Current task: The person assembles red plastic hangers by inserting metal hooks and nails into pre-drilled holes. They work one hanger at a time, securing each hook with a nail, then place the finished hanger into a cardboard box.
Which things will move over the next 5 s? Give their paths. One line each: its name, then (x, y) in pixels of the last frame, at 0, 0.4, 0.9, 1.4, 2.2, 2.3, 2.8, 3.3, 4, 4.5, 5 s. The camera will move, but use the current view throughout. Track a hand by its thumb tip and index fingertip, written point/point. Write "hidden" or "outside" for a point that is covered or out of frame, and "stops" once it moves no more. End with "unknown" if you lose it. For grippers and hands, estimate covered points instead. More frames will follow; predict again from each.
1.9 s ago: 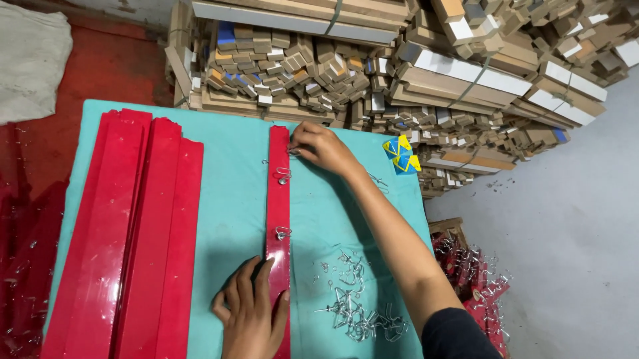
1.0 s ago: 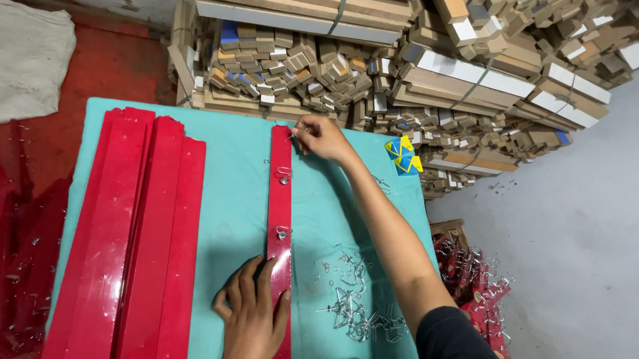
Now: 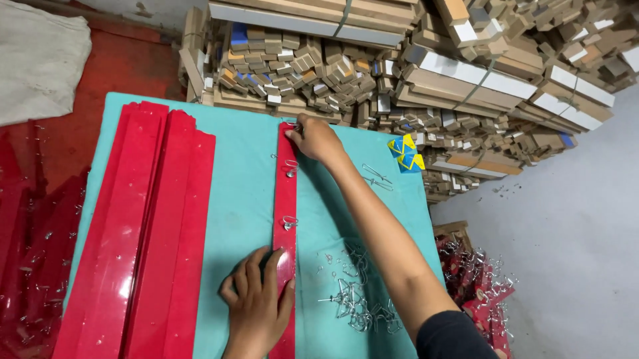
metal hook: hidden hidden (361, 266) (369, 267) (308, 294) (301, 290) (297, 283) (294, 283) stops
metal hook: hidden hidden hidden hidden hidden hidden hidden hidden hidden (342, 287) (351, 272)
left hand: (290, 282)/(279, 253) (288, 305)/(278, 273) (287, 323)/(278, 286) (282, 325)/(277, 292) (289, 328)/(281, 289) (288, 328)/(282, 288) (288, 324)/(284, 287) (293, 325)/(263, 284) (304, 349)/(273, 282) (304, 348)/(281, 285) (309, 353)/(286, 287)
right hand: (288, 131)/(299, 133) (355, 221)/(358, 230) (356, 265)/(361, 262) (362, 263)/(364, 261) (311, 290)/(306, 283) (303, 285)/(299, 280) (310, 277)/(303, 279) (275, 274)/(281, 289) (341, 283)/(347, 265) (342, 293)/(337, 285) (356, 272)/(364, 274)

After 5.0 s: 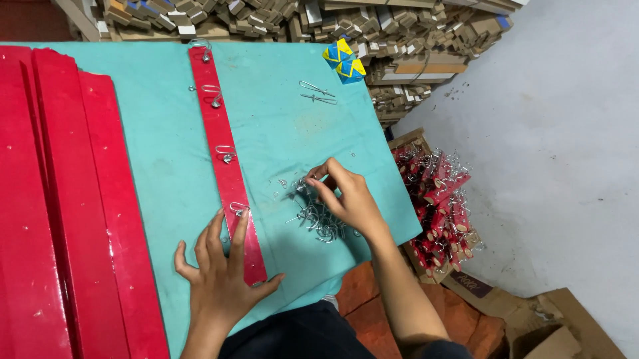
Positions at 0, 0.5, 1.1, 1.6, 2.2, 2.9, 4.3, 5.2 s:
red hanger strip: (226, 158) (226, 158) (226, 158) (226, 158) (226, 158) (226, 158) (423, 157) (464, 196)
metal hook: (204, 51) (204, 51) (204, 51) (204, 51) (204, 51) (204, 51) (477, 99) hidden
metal hook: (239, 209) (239, 209) (239, 209) (239, 209) (239, 209) (239, 209) (410, 194) (453, 205)
metal hook: (304, 185) (270, 262) (270, 249) (271, 256) (266, 261) (246, 273) hidden hidden
left hand: (284, 272)/(241, 217) (278, 274)/(224, 215) (283, 271)/(223, 213) (282, 269)/(224, 213) (277, 268)/(223, 214) (258, 276)/(210, 220) (368, 237)/(350, 182) (451, 218)/(443, 196)
right hand: (309, 184)/(318, 184) (263, 249)/(258, 248) (277, 247)/(277, 244) (278, 251)/(274, 252) (271, 259)/(269, 256) (250, 281)/(250, 276) (424, 148)/(422, 143) (478, 180)/(465, 193)

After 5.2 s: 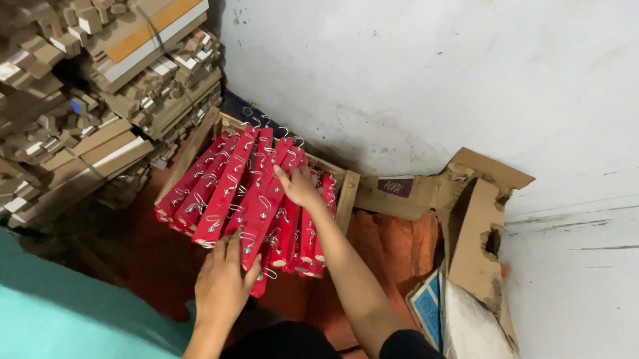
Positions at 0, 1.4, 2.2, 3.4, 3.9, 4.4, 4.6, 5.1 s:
left hand: (260, 260)/(237, 233) outside unknown
right hand: (276, 167)/(290, 171) outside outside outside outside outside outside outside

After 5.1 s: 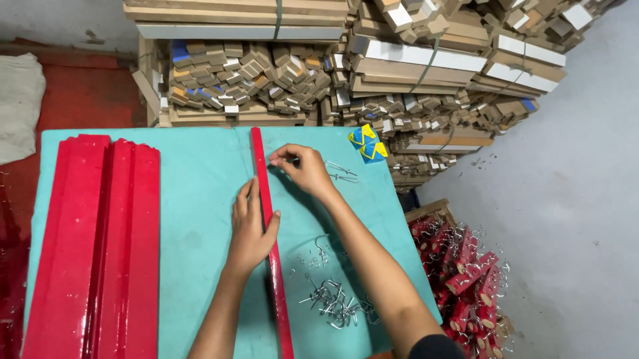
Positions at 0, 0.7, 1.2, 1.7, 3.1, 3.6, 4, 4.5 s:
small metal screw eye: (270, 165) (259, 156) (254, 159) stops
right hand: (272, 165)/(270, 159) (262, 159)/(261, 156) (256, 165)/(253, 150) (252, 163)/(255, 156) (252, 165)/(252, 157) (253, 164)/(252, 157) (253, 167)/(255, 158) (246, 164)/(261, 162)

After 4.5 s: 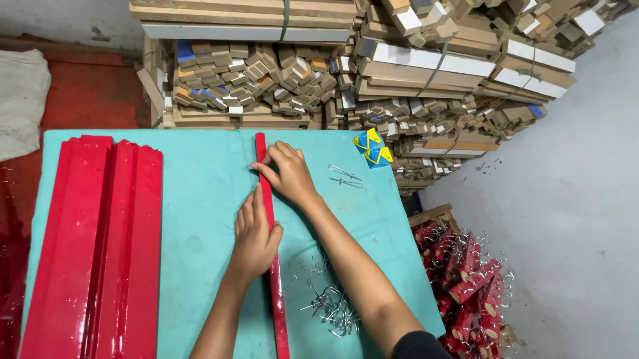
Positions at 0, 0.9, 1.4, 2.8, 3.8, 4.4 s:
red hanger strip: (273, 244) (272, 253) (275, 262) stops
small metal screw eye: hidden hidden (289, 284) (283, 337) (282, 334) (277, 340)
left hand: (275, 226)/(260, 186) (279, 239)/(264, 201) outside/(283, 302) outside/(269, 297) outside/(267, 295) outside/(266, 296)
right hand: (252, 168)/(267, 166) (300, 267)/(300, 259) (297, 286)/(297, 285) (286, 343)/(285, 342) (276, 339)/(292, 344) (277, 343)/(285, 337)

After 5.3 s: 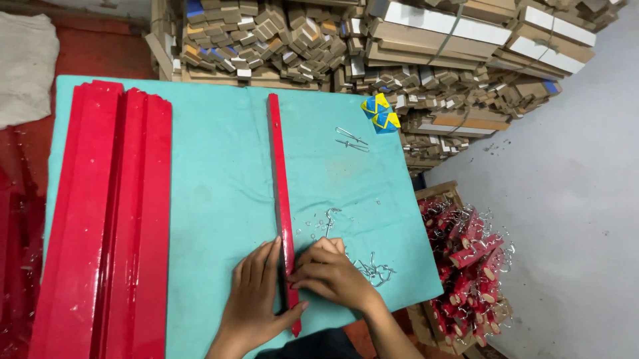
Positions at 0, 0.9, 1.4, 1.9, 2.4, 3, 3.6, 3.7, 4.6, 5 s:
red hanger strip: (285, 209) (282, 205) (273, 198) (267, 204) stops
small metal screw eye: (276, 124) (276, 124) (259, 124) (248, 132) stops
small metal screw eye: (291, 281) (290, 281) hidden hidden hidden (254, 285) (254, 285) (254, 285) hidden hidden
metal hook: hidden hidden (316, 245) (314, 224) (285, 234) (280, 192) (277, 191) (275, 191) (265, 198) (265, 198)
metal hook: hidden hidden hidden hidden hidden hidden hidden hidden (327, 252) (315, 228)
left hand: (308, 302)/(278, 243) (302, 301)/(278, 244) (283, 300)/(266, 246) (274, 276)/(267, 238) (273, 232)/(279, 250) (267, 221)/(267, 191) (270, 222)/(252, 186) (271, 222)/(250, 187) (279, 233)/(252, 189) (301, 245)/(296, 211)
right hand: (293, 285)/(291, 280) (287, 277)/(296, 280) (313, 248)/(315, 244) (325, 221)/(333, 227) (282, 257)/(275, 226) (283, 193)/(286, 194) (280, 195)/(282, 195) (278, 193)/(280, 195) (328, 253)/(330, 245) (326, 225)/(337, 233)

